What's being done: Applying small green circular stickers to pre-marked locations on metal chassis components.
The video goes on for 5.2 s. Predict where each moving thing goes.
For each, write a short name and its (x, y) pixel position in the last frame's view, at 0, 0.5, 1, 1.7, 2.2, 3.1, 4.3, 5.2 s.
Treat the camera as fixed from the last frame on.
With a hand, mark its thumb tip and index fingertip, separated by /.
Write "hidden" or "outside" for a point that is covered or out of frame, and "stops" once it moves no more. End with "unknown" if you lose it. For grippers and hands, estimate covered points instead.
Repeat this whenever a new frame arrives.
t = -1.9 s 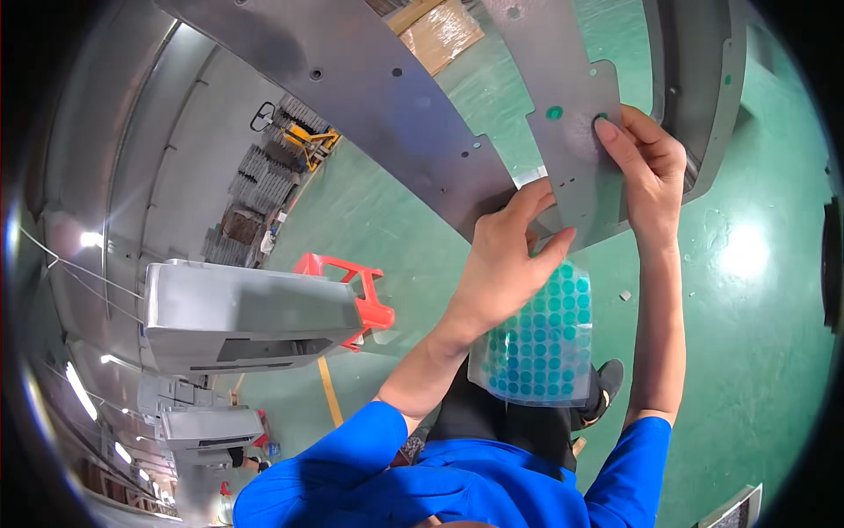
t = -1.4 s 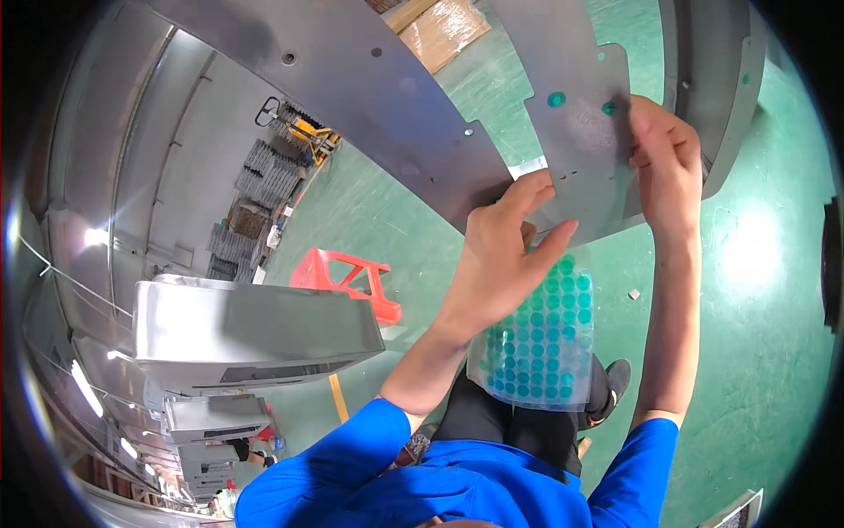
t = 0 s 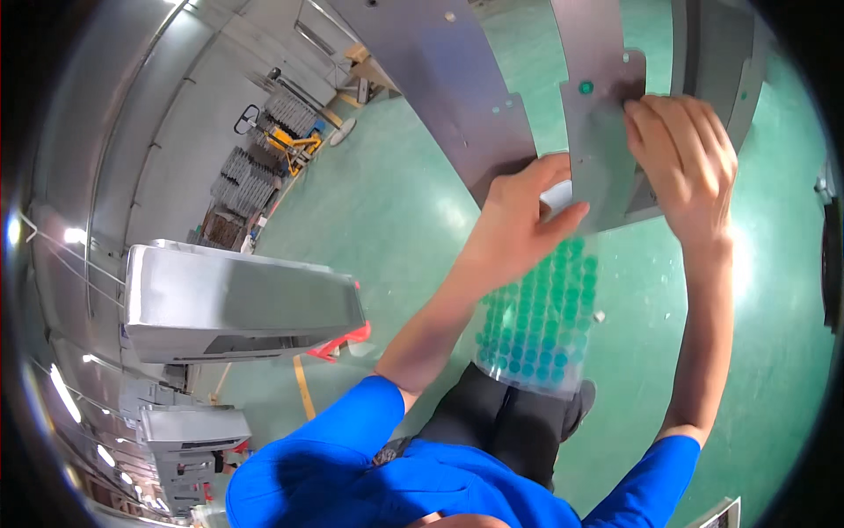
clear sheet of green dot stickers: (534, 317) (559, 295) (601, 249) (737, 259) hidden hidden hidden hidden
grey metal chassis: (554, 92) (591, 55) (631, 97) hidden hidden hidden hidden hidden
left hand: (579, 209)/(579, 158) (601, 194)/(599, 146) (642, 163)/(634, 124) (751, 202)/(748, 196) unknown
right hand: (646, 124)/(643, 107) (728, 122)/(734, 115) (676, 285)/(673, 260) (757, 248)/(756, 220) unknown

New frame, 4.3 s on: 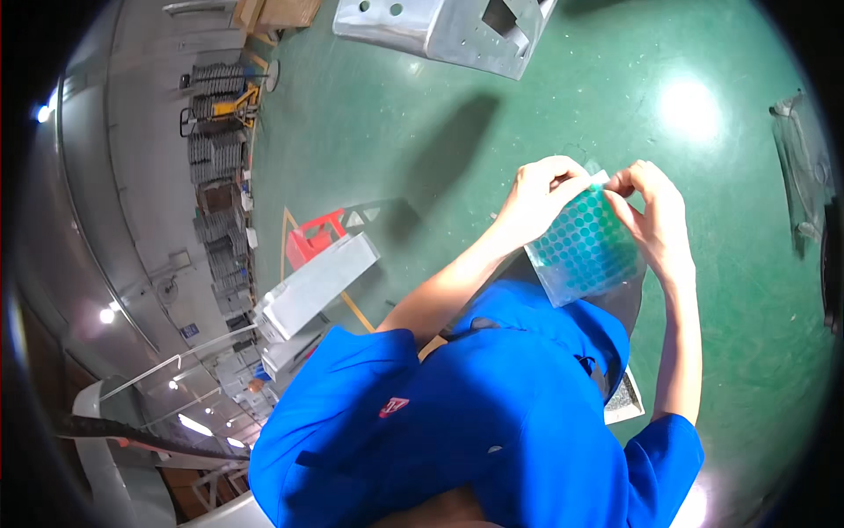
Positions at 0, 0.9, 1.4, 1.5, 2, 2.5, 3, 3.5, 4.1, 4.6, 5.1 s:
clear sheet of green dot stickers: (583, 242) (685, 154) (591, 195) (590, 194) (639, 195) (639, 203) (638, 203) (636, 198) (640, 186) (645, 195) (626, 221)
grey metal chassis: (448, 29) (448, 29) (378, 90) (389, 91) (422, 71) (390, 59) (371, 70) (351, 89) (325, 103) (329, 79) (413, 16)
small round green sticker: hidden hidden (579, 98) (570, 94) (604, 59) (606, 54) stops
left hand: (583, 184)/(581, 186) (642, 111)/(631, 105) (554, 149)/(518, 131) (552, 149)/(522, 126) (612, 141)/(584, 105) (616, 142)/(592, 108) (616, 144)/(592, 107) (611, 146)/(582, 104) (609, 145)/(582, 98) (624, 144)/(599, 101) (613, 168)/(597, 120)
right hand: (609, 200)/(620, 191) (680, 100)/(685, 100) (584, 102)/(586, 101) (575, 99)/(575, 99) (609, 65)/(609, 69) (614, 62)/(617, 67) (611, 57)/(612, 65) (607, 54)/(607, 62) (623, 45)/(618, 39) (634, 62)/(630, 60) (611, 59)/(605, 59)

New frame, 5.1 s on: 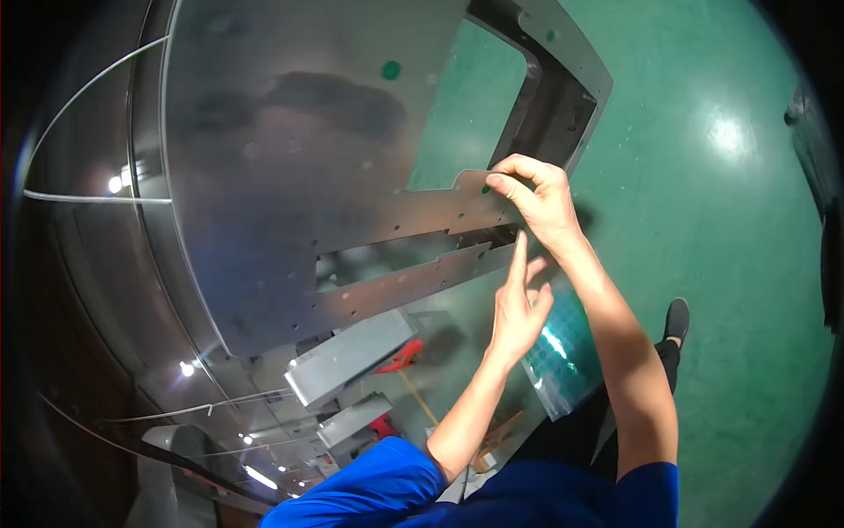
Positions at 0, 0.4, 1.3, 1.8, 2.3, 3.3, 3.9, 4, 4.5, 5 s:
clear sheet of green dot stickers: (561, 350) (542, 453) (495, 500) (488, 498) (477, 487) (433, 480) (425, 465) (416, 461) (420, 453) (394, 422)
grey metal chassis: (369, 158) (435, 93) (344, 366) stops
grey metal chassis: (350, 356) (350, 356) (350, 356) (350, 356) (350, 356) (350, 356) (350, 356) (355, 378) (369, 358) (364, 363)
left hand: (544, 291)/(520, 239) (558, 386)/(549, 374) (481, 482)/(483, 473) (473, 487)/(473, 475) (463, 475)/(462, 465) (421, 470)/(420, 464) (415, 458)/(416, 454) (404, 454)/(406, 450) (409, 447)/(408, 444) (384, 405)/(372, 396)
right hand: (485, 178)/(487, 176) (529, 130)/(527, 116) (601, 422)/(613, 421) (537, 444)/(548, 441) (535, 411)/(547, 409) (514, 439)/(523, 438) (422, 412)/(415, 394) (385, 408)/(377, 391) (389, 388)/(391, 379) (393, 377)/(401, 375)

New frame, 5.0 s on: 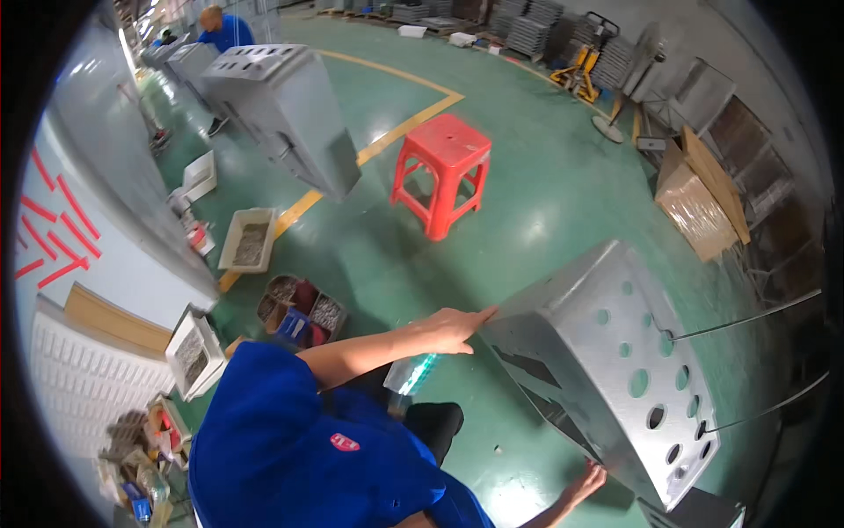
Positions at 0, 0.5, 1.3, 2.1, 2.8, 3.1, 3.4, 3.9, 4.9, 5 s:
clear sheet of green dot stickers: (413, 370) (430, 359) (411, 380) (351, 363) (308, 327) (318, 338) (323, 342) (308, 331) (292, 331) (294, 331)
grey metal chassis: (607, 370) (562, 388) (570, 433) (596, 452) stops
grey metal chassis: (283, 112) (283, 112) (283, 112) (283, 112) (352, 164) (361, 165) (341, 172) (297, 168) (322, 184) (323, 182)
left hand: (467, 349)/(487, 311) (464, 329)/(488, 294) (454, 370)/(493, 339) (386, 347)/(390, 337) (322, 294)/(324, 287) (329, 304)/(332, 296) (334, 306)/(337, 293) (309, 291)/(309, 276) (291, 290)/(291, 277) (294, 290)/(294, 276)
right hand: (595, 466)/(588, 466) (587, 456)/(601, 440) (570, 470)/(595, 457) (435, 374)/(433, 365) (426, 204)/(429, 194) (428, 211)/(429, 197) (406, 226)/(406, 208) (368, 250)/(369, 225) (318, 309)/(316, 298) (317, 309)/(315, 299)

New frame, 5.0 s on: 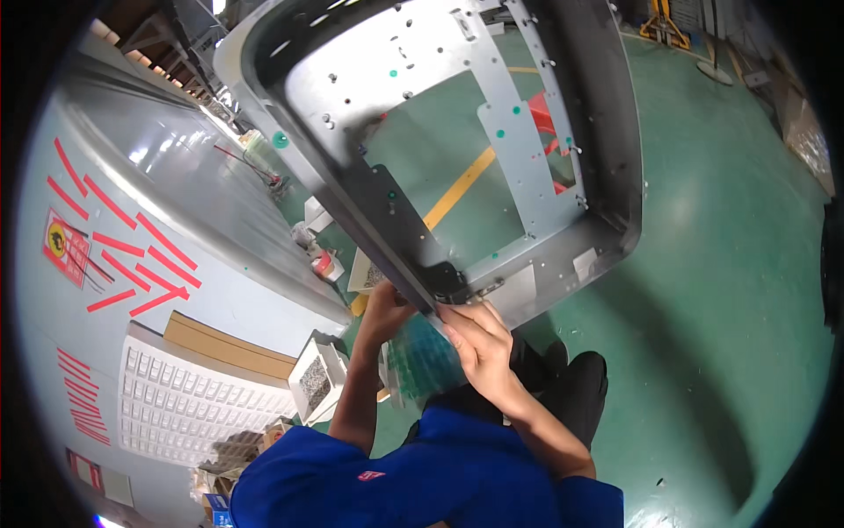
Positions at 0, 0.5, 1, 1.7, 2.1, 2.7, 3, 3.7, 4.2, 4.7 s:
clear sheet of green dot stickers: (422, 359) (435, 362) (451, 381) (409, 396) (420, 404) (424, 405) (426, 390) (412, 357) (408, 308) (424, 314)
grey metal chassis: (442, 152) (463, 173) (453, 134) (580, 119) (680, 158) (683, 323) stops
left hand: (421, 302)/(421, 284) (429, 307)/(425, 278) (459, 323)/(455, 287) (417, 347)/(421, 337) (427, 356)/(432, 344) (434, 356)/(440, 346) (433, 348)/(437, 337) (418, 314)/(420, 303) (401, 260)/(402, 251) (409, 265)/(414, 260)
right hand: (448, 327)/(445, 311) (466, 326)/(462, 307) (565, 310)/(568, 297) (730, 317)/(727, 296) (758, 336)/(770, 316) (647, 389)/(645, 379) (603, 344)/(595, 339) (513, 332)/(518, 318) (512, 320)/(512, 310) (523, 297)/(522, 293)

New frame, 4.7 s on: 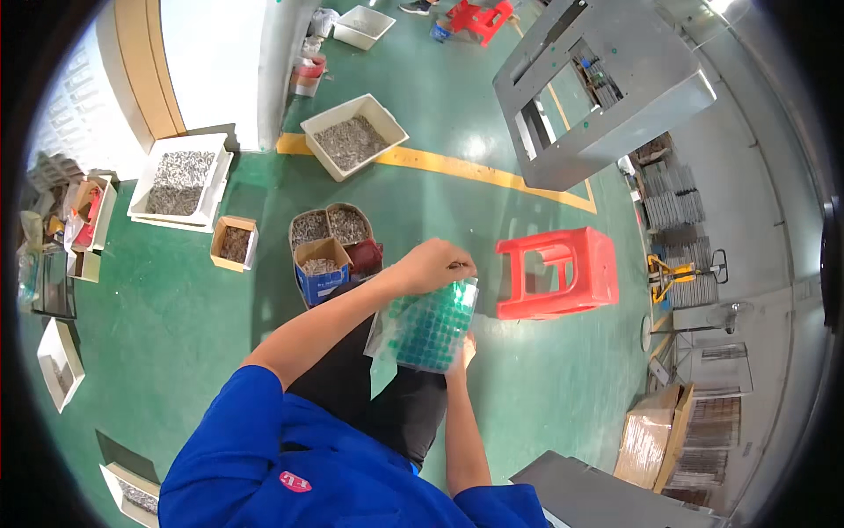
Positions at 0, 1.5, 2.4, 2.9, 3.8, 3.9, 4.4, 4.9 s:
clear sheet of green dot stickers: (426, 323) (443, 237) (396, 196) (390, 200) (300, 218) (283, 234) (293, 275) (292, 271)
grey metal chassis: (600, 92) (561, 88) (567, 107) (554, 137) (529, 173) (547, 169) (620, 238) (611, 233)
left hand: (467, 273)/(469, 269) (490, 177)/(481, 120) (457, 159)/(458, 100) (452, 165)/(458, 105) (328, 192)/(338, 178) (302, 206)/(305, 199) (308, 232)/(305, 230) (308, 229)/(307, 225)
right hand: (447, 335)/(449, 331) (532, 223)/(558, 195) (455, 208)/(490, 180) (446, 208)/(481, 184) (504, 217)/(511, 221) (522, 229)/(520, 235) (576, 296)/(581, 298) (549, 278)/(543, 296)

